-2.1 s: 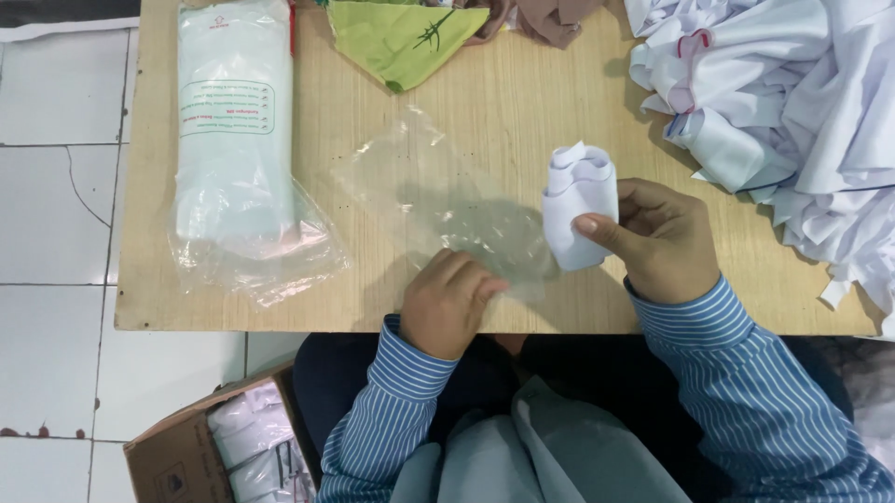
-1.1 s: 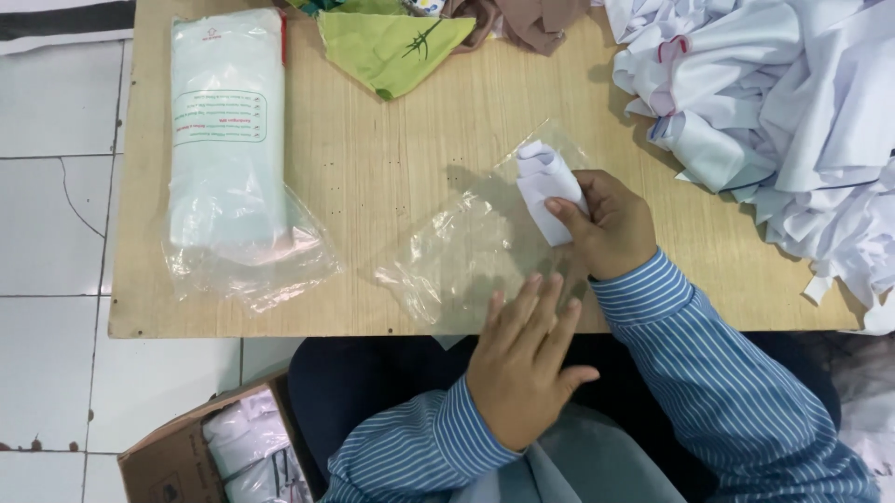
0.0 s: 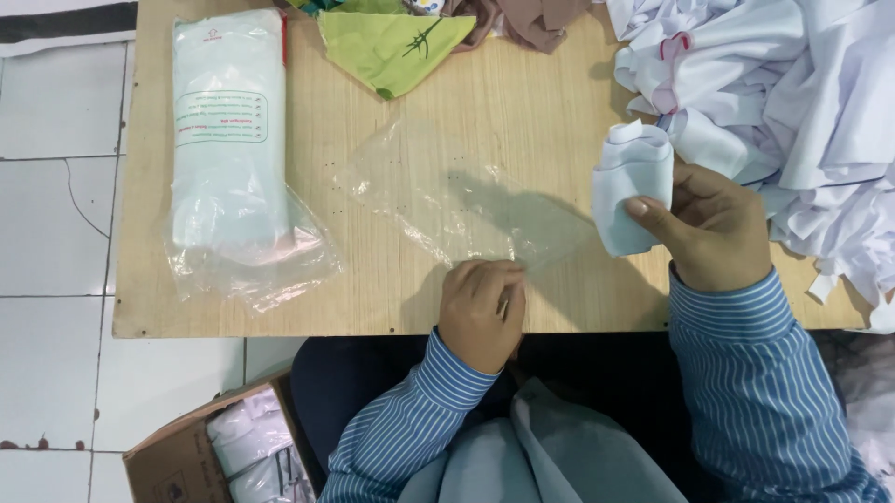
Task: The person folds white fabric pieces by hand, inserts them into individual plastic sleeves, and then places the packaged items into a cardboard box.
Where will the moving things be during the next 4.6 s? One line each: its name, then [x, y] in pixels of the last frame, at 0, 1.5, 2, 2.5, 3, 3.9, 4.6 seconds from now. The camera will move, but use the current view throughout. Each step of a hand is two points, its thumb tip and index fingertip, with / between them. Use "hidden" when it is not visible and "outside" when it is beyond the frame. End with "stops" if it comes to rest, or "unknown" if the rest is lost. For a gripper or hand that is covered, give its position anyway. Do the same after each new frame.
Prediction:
folded white fabric bundle: [632, 189] [524, 265] [525, 271] [511, 290] [483, 281] [519, 242] [483, 281]
clear plastic sleeve: [461, 203] [446, 177] [444, 163] [491, 155] [445, 163] [484, 205] [475, 240]
left hand: [517, 280]/[521, 278] [482, 264]/[477, 274] [515, 289]/[516, 291] [479, 301]/[458, 217] [495, 276]/[469, 271] [560, 302]/[546, 274] [505, 289]/[497, 287]
right hand: [631, 202]/[635, 171] [552, 273]/[546, 255] [537, 276]/[563, 204] [516, 304]/[530, 275] [502, 306]/[512, 242] [535, 277]/[555, 258] [504, 297]/[514, 257]

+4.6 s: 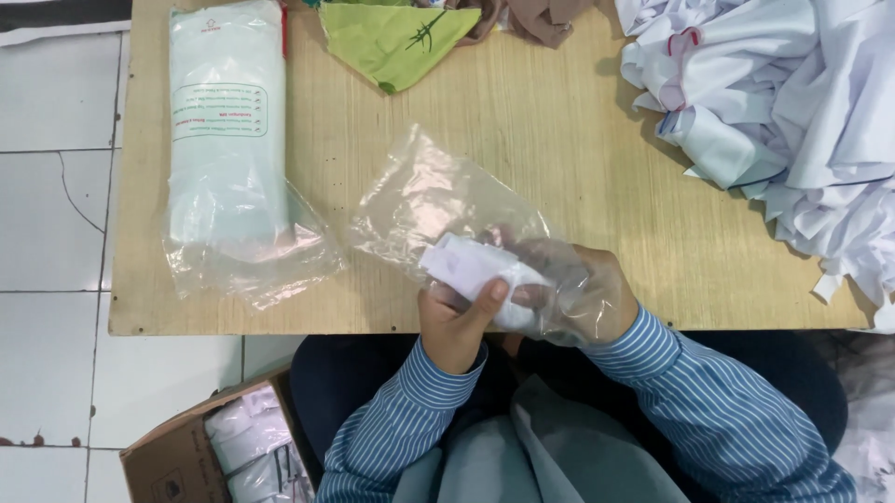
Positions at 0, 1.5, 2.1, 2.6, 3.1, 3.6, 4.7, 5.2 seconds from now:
folded white fabric bundle: [484, 279] [423, 262] [413, 245] [462, 259] [455, 267] [452, 257] [350, 142] [350, 142]
clear plastic sleeve: [475, 238] [494, 246] [473, 233] [490, 235] [495, 259] [501, 258] [376, 200] [376, 200]
left hand: [506, 287]/[498, 285] [433, 257]/[428, 238] [421, 240]/[426, 223] [491, 248]/[483, 241] [486, 250]/[471, 246] [464, 238]/[466, 231] [501, 311]/[489, 268] [515, 298]/[472, 253]
right hand: [504, 296]/[515, 255] [552, 309]/[551, 243] [601, 234]/[587, 228] [521, 280]/[520, 243] [535, 270]/[539, 227] [568, 248]/[562, 249] [481, 325]/[459, 317] [551, 273]/[529, 254]

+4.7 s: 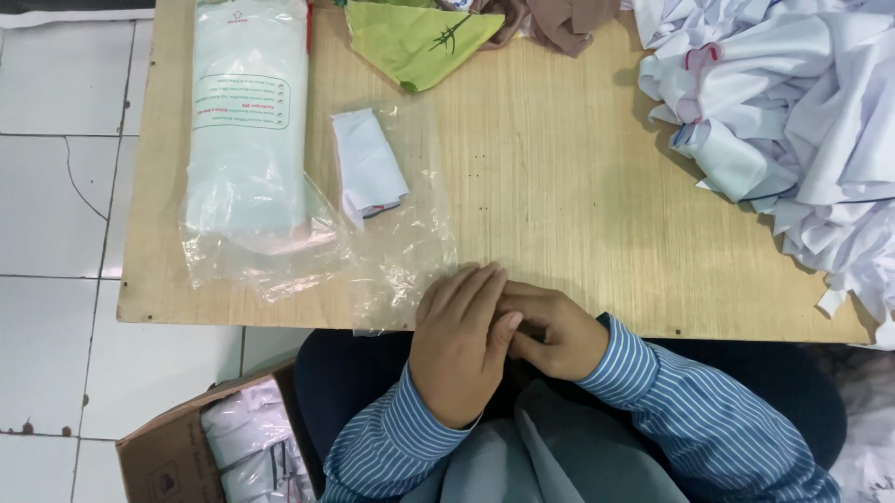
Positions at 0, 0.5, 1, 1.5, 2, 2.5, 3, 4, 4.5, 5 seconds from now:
white fabric piece with black edging: [853, 109] [853, 109] [853, 109] [850, 81] [892, 91] [822, 122] [827, 119] [723, 199] [593, 236] [582, 232]
left hand: [515, 313]/[503, 270] [526, 301]/[484, 255] [736, 218]/[735, 184] [819, 173]/outside [849, 117]/[842, 118] [801, 81]/[809, 84] [788, 117]/[782, 75] [612, 169]/[574, 149] [451, 248]/[455, 210] [550, 238]/[536, 205]
right hand: [493, 326]/[471, 317] [565, 277]/[544, 258] [731, 242]/[723, 221] [792, 235]/[786, 216] [838, 203]/[846, 184] [823, 189]/[834, 178] [893, 155]/[836, 151] outside [738, 211]/[733, 193] [709, 229]/[709, 217]

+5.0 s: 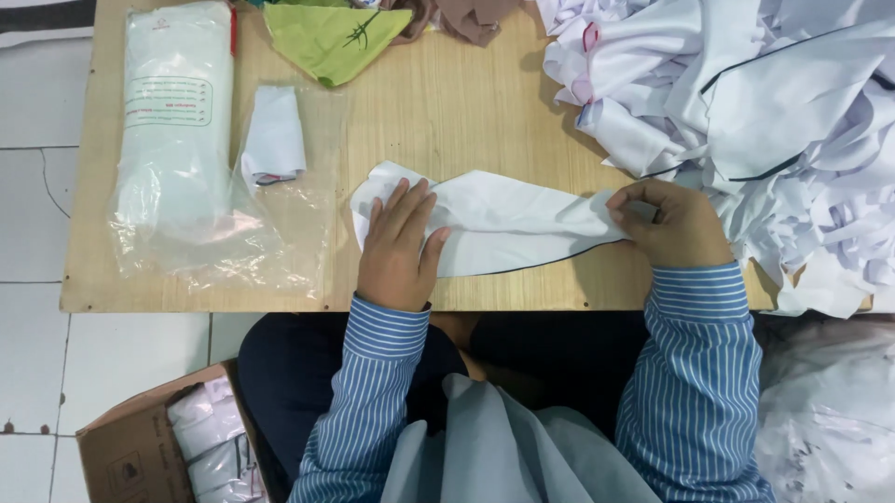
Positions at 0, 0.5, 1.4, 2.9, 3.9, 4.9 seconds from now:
white fabric piece with red edging: [636, 52] [636, 52] [636, 52] [646, 43] [672, 31] [680, 80]
left hand: [447, 229]/[434, 198] [439, 234]/[394, 184] [405, 231]/[376, 195] [612, 112]/[622, 82] [574, 117]/[586, 78] [546, 69]/[553, 63]
right hand: [615, 216]/[614, 204] [639, 220]/[627, 209] [620, 224]/[615, 205] [604, 110]/[621, 74] [748, 54]/[740, 47] [829, 21]/[812, 33]

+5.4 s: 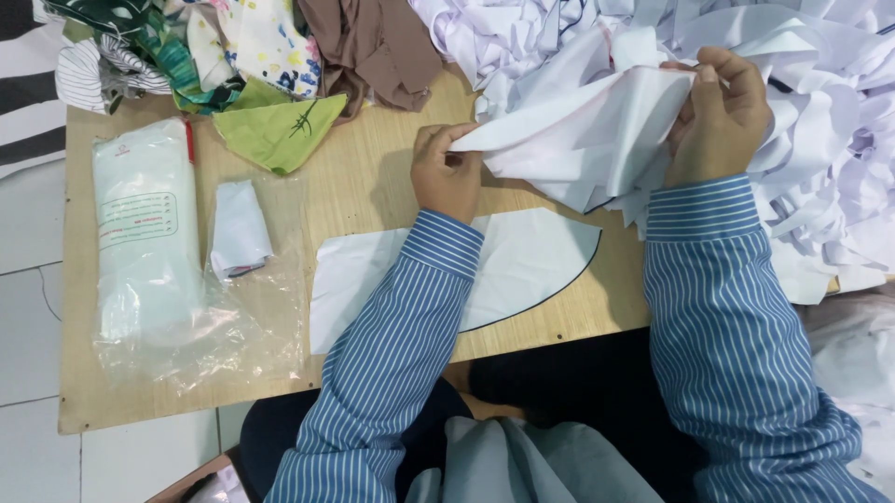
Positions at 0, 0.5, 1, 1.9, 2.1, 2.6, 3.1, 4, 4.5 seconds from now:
white fabric piece with red edging: [587, 126] [523, 150] [524, 117] [480, 140] [497, 134] [478, 119] [420, 208] [450, 272] [452, 275]
left hand: [472, 143]/[479, 130] [440, 120]/[451, 145] [416, 108]/[419, 111] [397, 108]/[403, 103] [375, 106]/[377, 99] [310, 121]/[319, 117] [234, 230]/[281, 224] [316, 310]/[303, 282] [302, 310]/[287, 285]
right hand: [705, 70]/[704, 57] [563, 156]/[604, 114] [631, 98]/[642, 85] [529, 163]/[520, 157] [616, 96]/[616, 85] [651, 99]/[631, 97] [556, 200]/[542, 154] [575, 241]/[549, 214] [579, 267]/[553, 229]

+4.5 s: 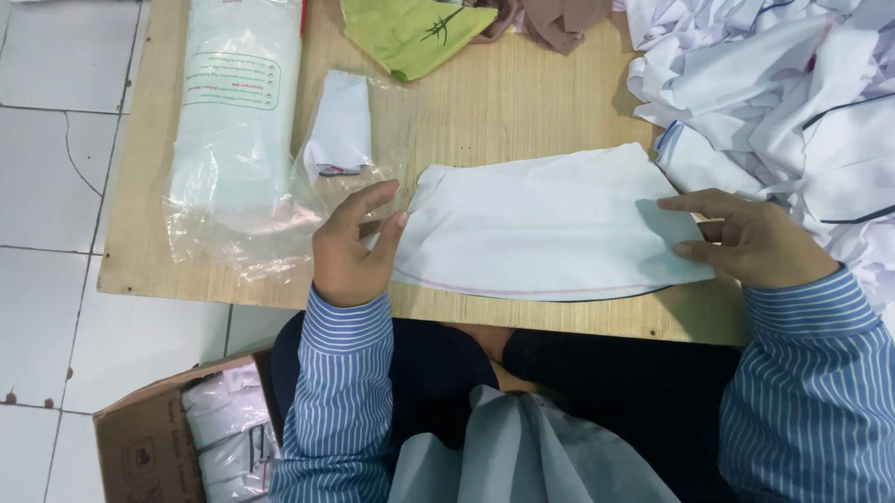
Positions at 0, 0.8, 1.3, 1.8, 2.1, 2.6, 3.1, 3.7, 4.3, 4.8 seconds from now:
white fabric piece with blue edging: [706, 163] [706, 163] [706, 163] [706, 163] [706, 163] [706, 163] [711, 149] [725, 152] [764, 155] [808, 162]
left hand: [401, 215]/[390, 184] [557, 360]/[556, 249] [545, 360]/[557, 250] [552, 357]/[551, 244] [518, 270]/[483, 205] [517, 267]/[482, 198] [640, 197]/[650, 164] [660, 163]/[693, 133] [669, 171]/[687, 132] [703, 130]/[693, 138]
right hand: [682, 252]/[664, 207] [683, 183]/[677, 173] [477, 188]/[476, 165] [485, 155]/[471, 134] [468, 201]/[456, 174] [549, 256]/[571, 185] [689, 179]/[707, 161] [683, 180]/[698, 162] [824, 128]/[810, 137] outside/[892, 170]

